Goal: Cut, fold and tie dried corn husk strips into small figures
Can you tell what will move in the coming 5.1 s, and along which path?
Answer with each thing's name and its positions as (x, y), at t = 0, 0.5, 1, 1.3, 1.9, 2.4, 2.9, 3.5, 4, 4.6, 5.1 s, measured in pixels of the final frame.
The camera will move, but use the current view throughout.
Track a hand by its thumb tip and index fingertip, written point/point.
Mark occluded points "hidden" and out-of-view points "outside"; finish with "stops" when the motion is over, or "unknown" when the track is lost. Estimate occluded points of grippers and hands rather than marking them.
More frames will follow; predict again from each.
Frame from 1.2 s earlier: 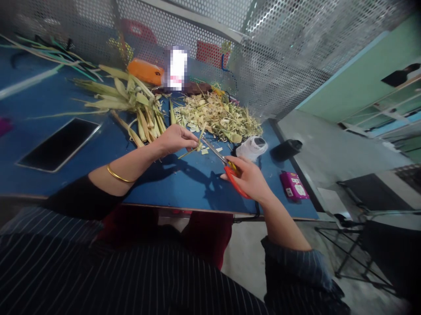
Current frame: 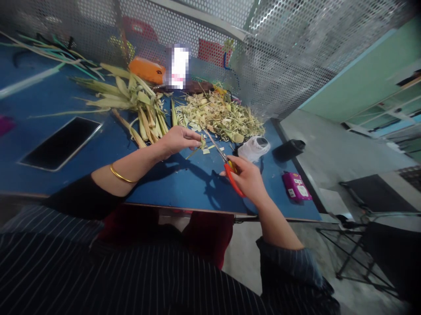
scissors with red and yellow handles: (227, 164) (219, 170) (220, 163) (221, 163) (220, 163) (208, 171) stops
small tied corn husk figure: (201, 143) (196, 129) (197, 130) (197, 131) (195, 128) (201, 137) (218, 123) hidden hidden hidden hidden
broad tapered corn husk leaf: (174, 113) (174, 113) (174, 113) (174, 113) (174, 113) (174, 113) (174, 113) (174, 113) (181, 108) (185, 113) (184, 109)
left hand: (201, 146)/(201, 143) (195, 127)/(192, 125) (197, 129)/(191, 123) (197, 129)/(191, 124) (194, 126)/(190, 123) (201, 136)/(198, 135) (196, 133)/(193, 135) (181, 128)/(175, 127) (181, 126)/(179, 124) (193, 136)/(191, 133) (196, 135)/(194, 131)
right hand: (222, 171)/(224, 160) (214, 182)/(214, 168) (213, 171)/(216, 159) (215, 170)/(216, 159) (215, 169)/(219, 159) (208, 144)/(211, 131) (222, 110)/(220, 113) (192, 147)/(196, 147) (197, 139)/(197, 139) (193, 137)/(194, 138) (200, 136)/(197, 140)

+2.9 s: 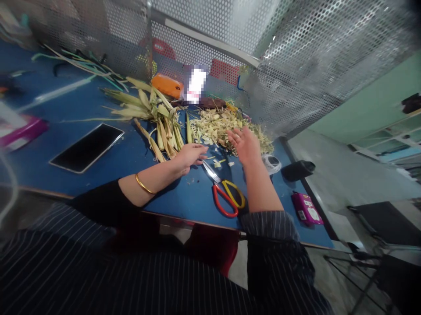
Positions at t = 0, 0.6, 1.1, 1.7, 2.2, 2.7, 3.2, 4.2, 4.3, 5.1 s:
scissors with red and yellow handles: (220, 186) (220, 186) (220, 186) (220, 186) (220, 186) (220, 186) (220, 186) (233, 172) (232, 169) (226, 168)
broad tapered corn husk leaf: (188, 129) (188, 129) (199, 124) (203, 128) (202, 125) (212, 140) (201, 131) (201, 126) (203, 128) (204, 138)
left hand: (210, 147)/(207, 149) (196, 140)/(190, 139) (196, 139)/(195, 137) (208, 149)/(205, 146) (211, 149)/(208, 145) (210, 140)/(214, 134) (196, 128)/(191, 134) (200, 124)/(186, 138) (201, 125)/(188, 139) (205, 134)/(192, 146)
right hand: (237, 128)/(233, 130) (204, 159)/(207, 159) (210, 152)/(209, 152) (208, 151)/(208, 151) (214, 149)/(210, 154) (227, 144)/(223, 141) (226, 156)/(229, 152) (224, 183)/(231, 167) (223, 180)/(228, 166) (217, 170)/(219, 169)

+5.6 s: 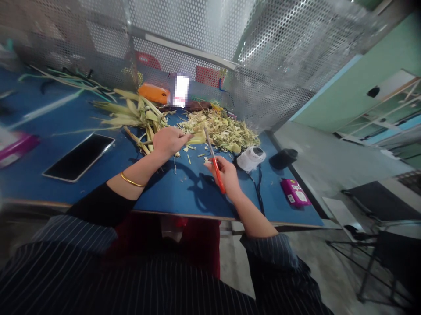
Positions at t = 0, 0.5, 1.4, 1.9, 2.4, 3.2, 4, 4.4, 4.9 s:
scissors with red and yellow handles: (214, 161) (218, 171) (213, 173) (213, 173) (212, 173) (216, 160) (218, 162) (213, 176) (213, 176)
broad tapered corn husk leaf: (192, 137) (189, 137) (193, 144) (195, 146) (190, 140) (192, 136) (193, 137) (194, 145) (189, 138)
left hand: (192, 134)/(181, 146) (191, 130)/(179, 139) (196, 139)/(183, 147) (197, 141)/(183, 149) (192, 135)/(179, 146) (192, 132)/(180, 144) (193, 133)/(181, 143) (195, 142)/(185, 140) (181, 132)/(178, 136)
right hand: (206, 163)/(209, 164) (215, 175)/(222, 167) (214, 137)/(213, 144) (207, 141)/(205, 144) (218, 182)/(215, 167) (210, 170)/(213, 159) (214, 167)/(218, 162) (204, 153)/(211, 144) (213, 146)/(214, 150)

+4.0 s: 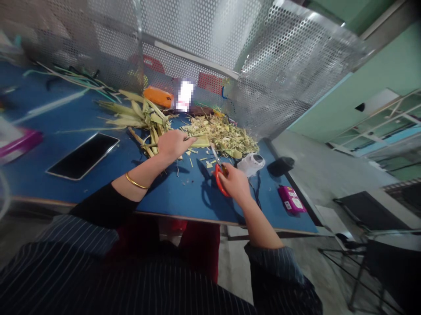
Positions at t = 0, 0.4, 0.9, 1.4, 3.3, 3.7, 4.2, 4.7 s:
scissors with red and yellow handles: (219, 166) (214, 180) (214, 180) (214, 180) (237, 149) (231, 143) (232, 143) (206, 172)
broad tapered corn husk leaf: (197, 141) (197, 149) (192, 142) (212, 126) (199, 130) (203, 131) (200, 131) (182, 125)
left hand: (198, 137)/(185, 147) (198, 146)/(188, 144) (185, 135)/(182, 139) (208, 130)/(204, 136) (196, 135)/(193, 142) (196, 137)/(195, 141) (194, 135)/(193, 139) (183, 121)/(186, 124)
right hand: (215, 171)/(219, 167) (207, 157)/(214, 149) (215, 151)/(216, 154) (221, 140)/(221, 149) (229, 158)/(234, 148) (224, 147)/(230, 141) (227, 144)/(229, 145) (205, 180)/(208, 174)

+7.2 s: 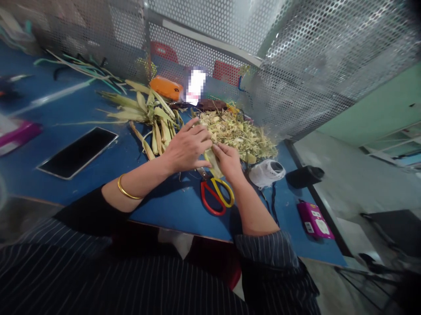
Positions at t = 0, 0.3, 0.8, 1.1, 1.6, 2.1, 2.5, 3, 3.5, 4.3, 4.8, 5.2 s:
broad tapered corn husk leaf: (210, 156) (211, 158) (219, 143) (209, 161) (204, 160) (201, 158) (201, 158) (202, 159) (212, 170) (216, 167) (214, 162) (219, 159)
left hand: (211, 166)/(211, 150) (208, 155)/(209, 158) (216, 150)/(211, 144) (212, 147)/(209, 146) (208, 150)/(202, 147) (203, 150)/(194, 147) (202, 150)/(193, 148) (205, 151)/(197, 149) (213, 149)/(207, 150) (213, 155)/(204, 154) (220, 171)/(216, 169) (221, 182)/(217, 182)

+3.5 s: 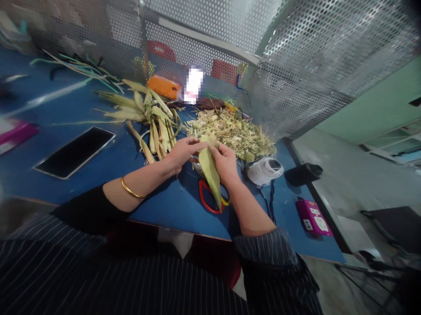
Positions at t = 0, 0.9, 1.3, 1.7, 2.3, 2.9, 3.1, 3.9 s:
broad tapered corn husk leaf: (210, 168) (214, 165) (212, 160) (217, 157) (233, 148) (210, 161) (202, 165) (196, 173)
left hand: (210, 147)/(204, 148) (211, 153)/(201, 152) (218, 170)/(214, 167) (219, 181)/(215, 180) (215, 178)/(214, 181) (213, 146)/(211, 148) (207, 145)/(203, 146) (207, 145)/(206, 145)
right hand: (208, 146)/(210, 155) (217, 144)/(221, 154) (222, 143)/(225, 153) (230, 140)/(233, 152) (254, 135)/(251, 146) (220, 141)/(223, 152) (210, 145)/(214, 153) (206, 148)/(212, 148)

